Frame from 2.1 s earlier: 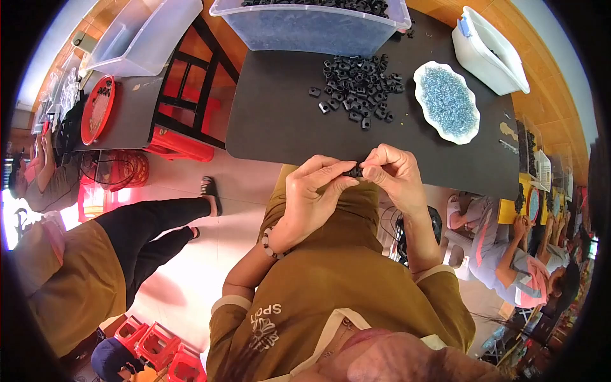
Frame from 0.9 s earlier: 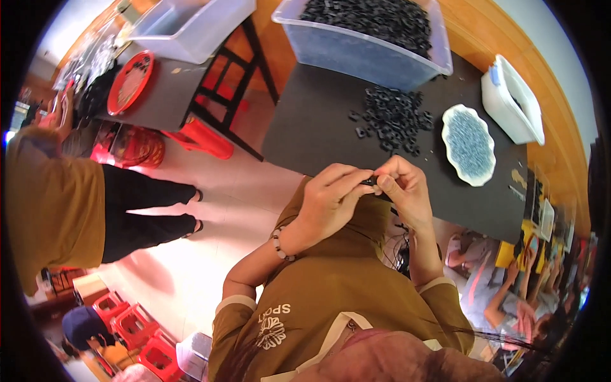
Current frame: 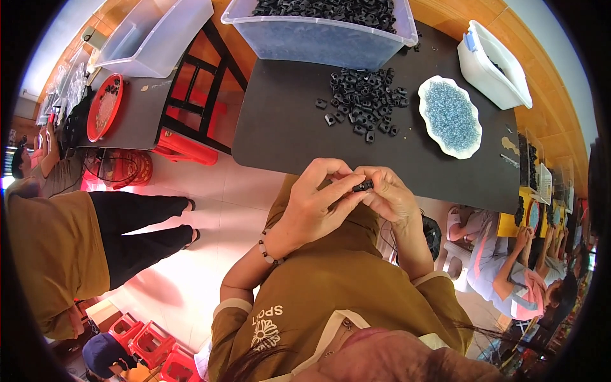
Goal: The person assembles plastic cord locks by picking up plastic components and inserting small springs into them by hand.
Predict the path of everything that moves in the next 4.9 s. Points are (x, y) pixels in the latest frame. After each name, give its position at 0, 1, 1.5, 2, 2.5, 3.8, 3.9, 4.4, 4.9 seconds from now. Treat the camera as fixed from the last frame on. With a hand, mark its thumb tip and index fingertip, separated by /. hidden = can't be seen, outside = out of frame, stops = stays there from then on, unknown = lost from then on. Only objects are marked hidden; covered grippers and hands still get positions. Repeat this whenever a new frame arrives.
black plastic cord lock: (363, 185) (349, 177) (354, 178) (360, 181) (506, 50) hidden hidden hidden hidden
black cord lock plunger: hidden hidden hidden hidden hidden (388, 86) (388, 86) (366, 170) (363, 179)
left hand: (355, 192)/(360, 175) (343, 182)/(346, 168) (350, 185)/(351, 171) (357, 187)/(361, 171) (348, 161)/(348, 157) (350, 164)/(349, 161) (350, 164)/(349, 161) (360, 176)/(364, 166) (359, 182)/(366, 175)
right hand: (384, 172)/(352, 183) (380, 165)/(348, 183) (374, 174)/(362, 175) (367, 177)/(364, 174) (507, 52)/(505, 54) (387, 91)/(388, 82) (387, 90)/(389, 81) (371, 177)/(371, 163) (395, 160)/(395, 147)

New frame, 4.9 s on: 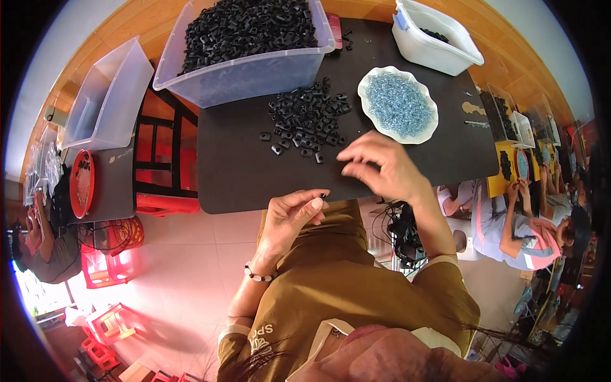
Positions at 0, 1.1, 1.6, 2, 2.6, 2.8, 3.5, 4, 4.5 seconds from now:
black cord lock plunger: (324, 197) hidden (317, 196) (319, 195) (322, 194) (326, 186) (333, 192) (318, 190) (307, 192)
small metal spring: hidden hidden hidden hidden (415, 96) (404, 113) (334, 191) (319, 190) (308, 190)
right hand: (349, 169)/(345, 157) (414, 102)/(415, 97) (412, 102)/(413, 98) (410, 103)/(414, 101) (413, 97)/(414, 101) (402, 113)/(401, 116) (337, 188)/(343, 182) (348, 138)/(349, 132) (341, 131)/(344, 126)

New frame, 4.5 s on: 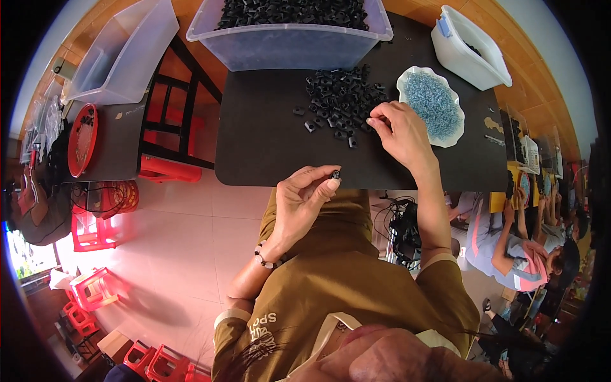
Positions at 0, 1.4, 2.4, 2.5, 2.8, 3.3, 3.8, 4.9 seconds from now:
black cord lock plunger: (336, 175) (351, 186) (350, 183) (349, 181) (356, 187) (354, 193) (365, 167) hidden
black cord lock housing: (369, 121) (356, 185) (357, 181) (355, 180) (362, 185) (360, 190) (368, 166) hidden
left hand: (336, 181)/(338, 168) (347, 192)/(353, 176) (349, 190)/(352, 174) (352, 189)/(353, 172) (356, 196)/(360, 176) (353, 203)/(357, 185) (354, 183)/(355, 167) (343, 170)/(343, 166)
right hand: (374, 120)/(378, 116) (358, 186)/(365, 185) (368, 174)/(356, 174) (377, 173)/(349, 174) (377, 175)/(345, 182) (375, 180)/(344, 189) (367, 167)/(374, 172) (371, 72)/(369, 66)

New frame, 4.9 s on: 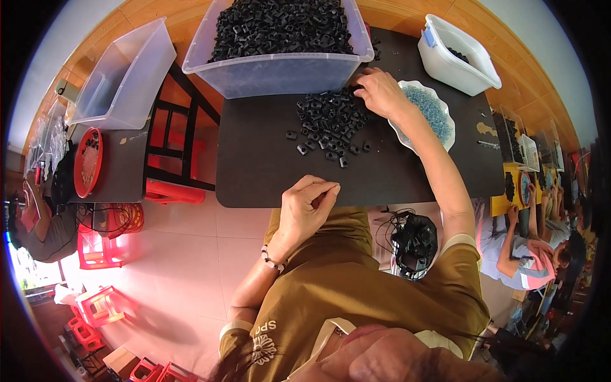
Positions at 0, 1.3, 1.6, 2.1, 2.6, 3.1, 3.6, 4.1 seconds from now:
black cord lock plunger: (355, 88) (341, 191) (340, 190) (339, 189) (340, 189) (355, 173) hidden hidden
small metal spring: hidden hidden (426, 116) (440, 107) (436, 108) (430, 110) (419, 118) (421, 118)
left hand: (336, 189)/(335, 184) (343, 198)/(340, 185) (340, 196)/(338, 184) (339, 195)/(338, 184) (341, 195)/(339, 183) (357, 178)/(355, 169) (416, 133)/(411, 123) (415, 127)/(410, 127)
right hand: (359, 90)/(357, 85) (416, 117)/(419, 110) (429, 116)/(433, 115) (438, 112)/(438, 104) (432, 111)/(435, 101) (431, 110)/(429, 104) (422, 116)/(420, 109) (428, 116)/(424, 111)

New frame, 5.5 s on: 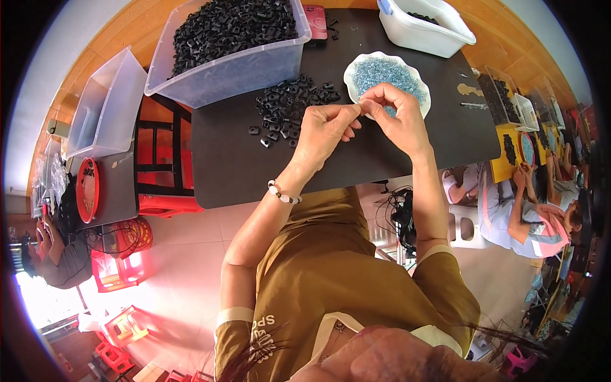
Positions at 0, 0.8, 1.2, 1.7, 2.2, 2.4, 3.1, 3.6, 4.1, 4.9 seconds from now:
black cord lock plunger: hidden (300, 175) (319, 185) (311, 186) (303, 183) (299, 184) (301, 181) (304, 182) (310, 190) (313, 195)
small metal spring: (362, 104) (332, 152) (321, 181) (313, 182) (306, 183) (301, 183) (303, 180) (306, 181) (315, 189) hidden
small metal spring: (358, 105) (321, 134) stops
black cord lock housing: hidden hidden hidden hidden hidden (318, 106) (338, 113) (326, 161) (319, 189) (318, 194)
left hand: (356, 108)/(363, 117) (297, 178)/(299, 165) (317, 190)/(319, 176) (308, 188)/(315, 178) (297, 188)/(304, 175) (293, 189)/(299, 176) (297, 187)/(303, 174) (302, 187)/(306, 172) (312, 197)/(310, 180) (314, 201)/(310, 186)
right hand: (363, 103)/(365, 103) (337, 151)/(339, 149) (327, 178)/(331, 172) (321, 197)/(308, 182) (329, 110)/(323, 101) (324, 109)/(318, 101) (343, 108)/(336, 110) (331, 154)/(323, 154) (322, 183)/(324, 187) (318, 191)/(327, 192)

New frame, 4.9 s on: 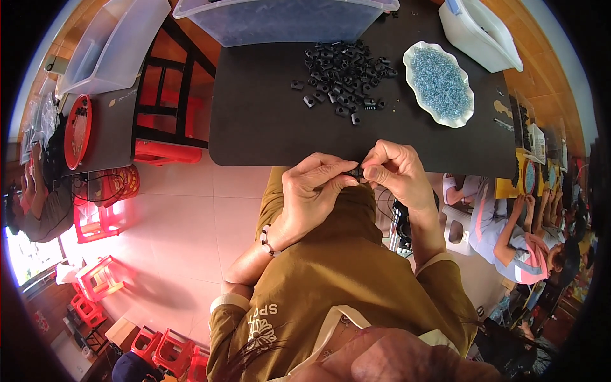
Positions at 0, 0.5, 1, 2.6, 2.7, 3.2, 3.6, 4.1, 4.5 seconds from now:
black cord lock plunger: (353, 173) (351, 177) (348, 168) (342, 165) (343, 164) (356, 163) (366, 152) hidden hidden
black cord lock housing: (360, 173) (356, 177) (355, 167) (349, 161) (350, 160) (363, 159) (372, 147) hidden hidden
left hand: (351, 179)/(353, 162) (342, 178)/(351, 167) (348, 172)/(348, 157) (341, 170)/(342, 156) (341, 168)/(342, 155) (356, 171)/(353, 155) (360, 167)/(357, 148) (343, 154)/(345, 149) (347, 156)/(349, 150)
right hand: (362, 170)/(369, 173) (355, 172)/(367, 178) (364, 161)/(360, 163) (363, 168)/(348, 172) (367, 165)/(355, 166) (376, 152)/(364, 153) (381, 138)/(379, 143) (476, 30)/(473, 27) (386, 112)/(383, 99)

